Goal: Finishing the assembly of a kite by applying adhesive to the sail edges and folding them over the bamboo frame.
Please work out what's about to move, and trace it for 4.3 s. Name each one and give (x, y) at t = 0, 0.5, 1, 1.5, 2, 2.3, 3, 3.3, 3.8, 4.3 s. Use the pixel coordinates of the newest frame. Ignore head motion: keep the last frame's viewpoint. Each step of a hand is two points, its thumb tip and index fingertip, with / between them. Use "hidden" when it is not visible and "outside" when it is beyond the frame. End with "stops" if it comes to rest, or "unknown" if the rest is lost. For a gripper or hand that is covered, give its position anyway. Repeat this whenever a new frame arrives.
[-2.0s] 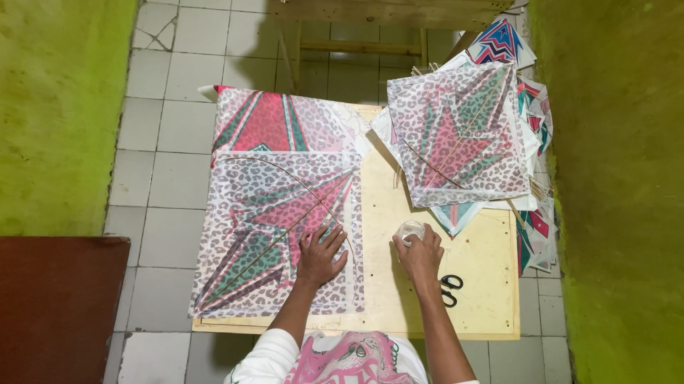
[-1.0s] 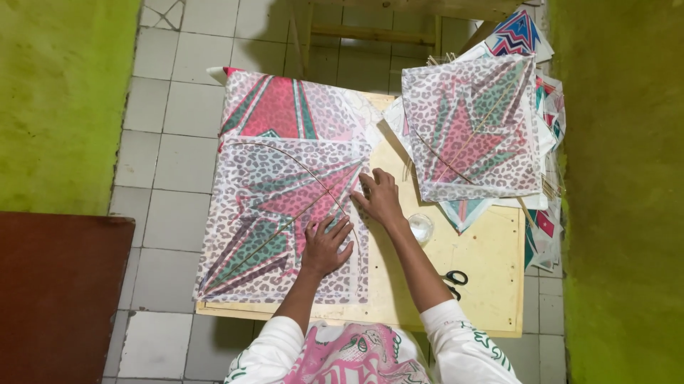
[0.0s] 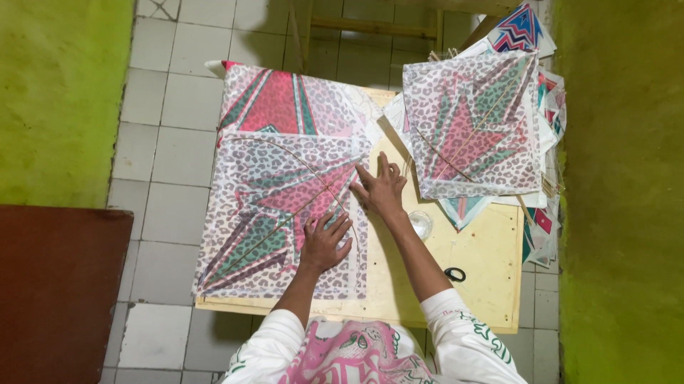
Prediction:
left hand: (350, 239)/(352, 222) (350, 239)/(352, 223) (349, 239)/(351, 222) (350, 239)/(352, 222) (350, 240)/(352, 223) (350, 240)/(352, 223) (352, 242)/(353, 224) (351, 243)/(350, 225) (334, 194)/(318, 181) (341, 202)/(329, 188)
right hand: (352, 184)/(357, 168) (354, 180)/(361, 165) (352, 177)/(361, 163) (353, 179)/(362, 168) (352, 177)/(360, 166) (355, 175)/(364, 162) (362, 241)/(369, 229) (429, 264)/(435, 254) (461, 299)/(466, 291) (473, 303)/(478, 295)

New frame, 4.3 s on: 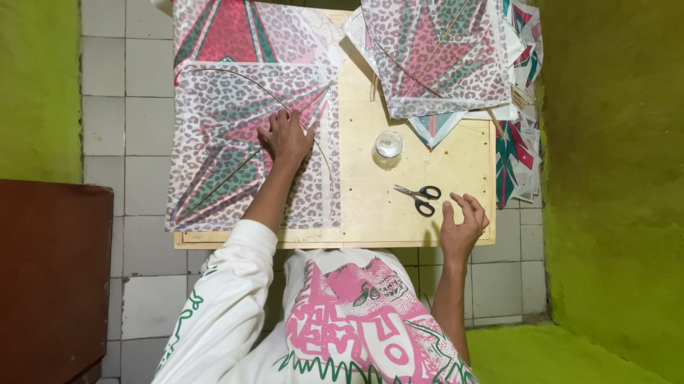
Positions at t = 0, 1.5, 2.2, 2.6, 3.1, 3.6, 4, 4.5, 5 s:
leopard-print kite with bamboo frame: (256, 145) (269, 131) (262, 111) (268, 98) (261, 99) stops
left hand: (312, 129)/(297, 117) (281, 190)/(297, 184) (284, 181)/(282, 162) (296, 167)/(292, 146) (303, 165)/(291, 142) (294, 166)/(292, 144) (294, 171)/(296, 154) (295, 171)/(296, 154) (304, 169)/(295, 153)
right hand: (446, 206)/(450, 197) (384, 158)/(392, 151) (386, 159)/(394, 154) (385, 161)/(391, 155) (391, 157)/(396, 148) (313, 200)/(313, 181) (315, 201)/(315, 183) (314, 201)/(313, 183) (314, 195)/(315, 179)

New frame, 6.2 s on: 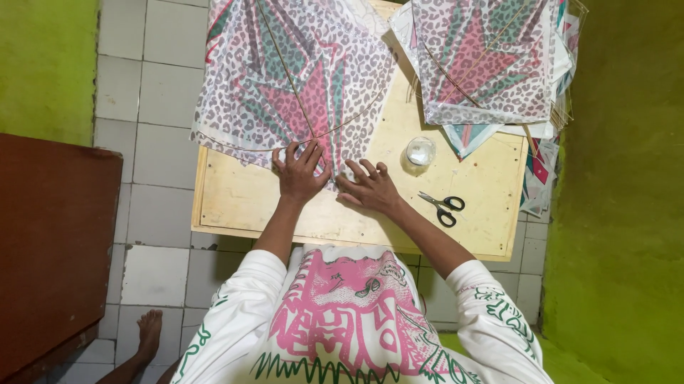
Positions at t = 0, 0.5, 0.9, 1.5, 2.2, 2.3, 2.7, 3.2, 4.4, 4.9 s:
right hand: (337, 194)/(335, 175) (334, 193)/(333, 173) (334, 205)/(334, 183) (340, 189)/(339, 169) (409, 160)/(419, 160) (409, 160)/(419, 158) (374, 177)/(382, 158) (340, 193)/(341, 172) (342, 185)/(339, 165) (343, 188)/(340, 168)

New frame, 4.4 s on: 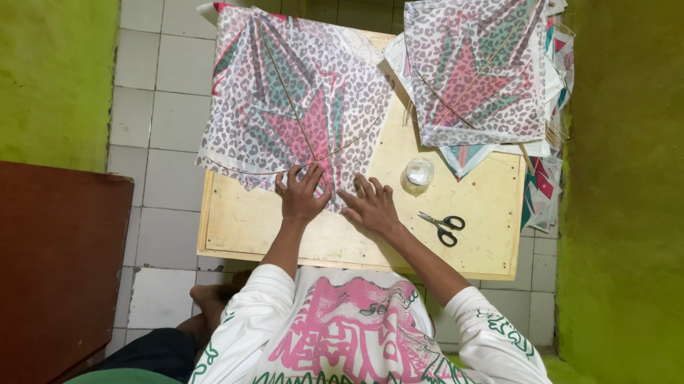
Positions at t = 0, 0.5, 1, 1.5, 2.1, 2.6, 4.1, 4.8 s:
right hand: (342, 208)/(339, 189) (343, 210)/(340, 192) (338, 218)/(336, 199) (338, 220)/(337, 202) (411, 182)/(429, 172) (408, 186)/(415, 181) (344, 191)/(351, 176) (341, 200)/(349, 176)

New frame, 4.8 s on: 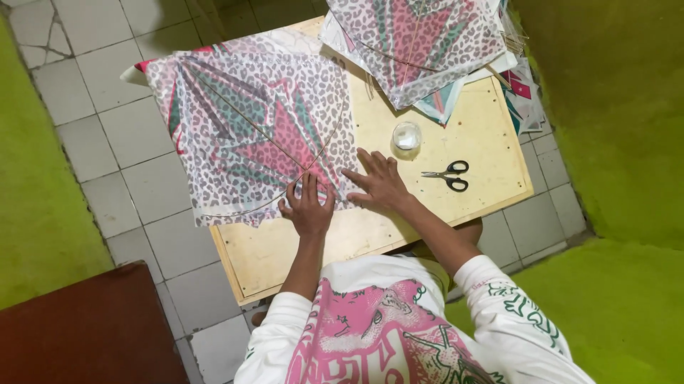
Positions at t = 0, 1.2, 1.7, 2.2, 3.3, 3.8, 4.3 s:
right hand: (347, 195)/(343, 170) (386, 160)/(392, 147) (400, 154)/(410, 145) (394, 152)/(405, 135) (344, 178)/(343, 162) stops

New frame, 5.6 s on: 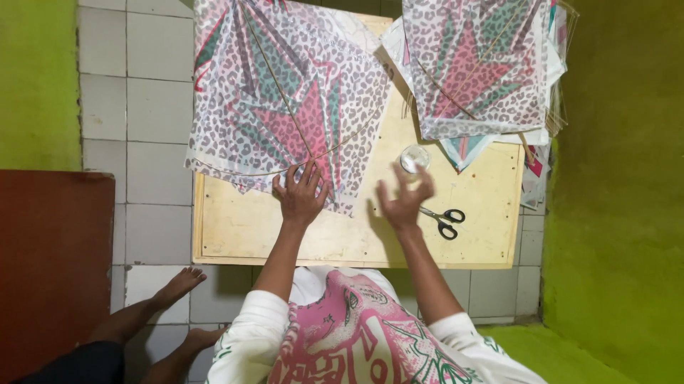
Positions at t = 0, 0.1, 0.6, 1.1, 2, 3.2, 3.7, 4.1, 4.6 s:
left hand: (326, 181)/(320, 170) (325, 181)/(319, 171) (320, 172)/(314, 162) (312, 183)/(305, 168) (317, 190)/(318, 158) (316, 170)/(321, 143) (318, 167)/(334, 138) stops
right hand: (380, 181)/(393, 164) (403, 174)/(416, 161) (399, 173)/(409, 166) (376, 190)/(377, 175) (344, 197)/(344, 178) (351, 188)/(352, 167) (407, 167)/(411, 159) (405, 168)/(412, 162) (399, 164)/(405, 155)

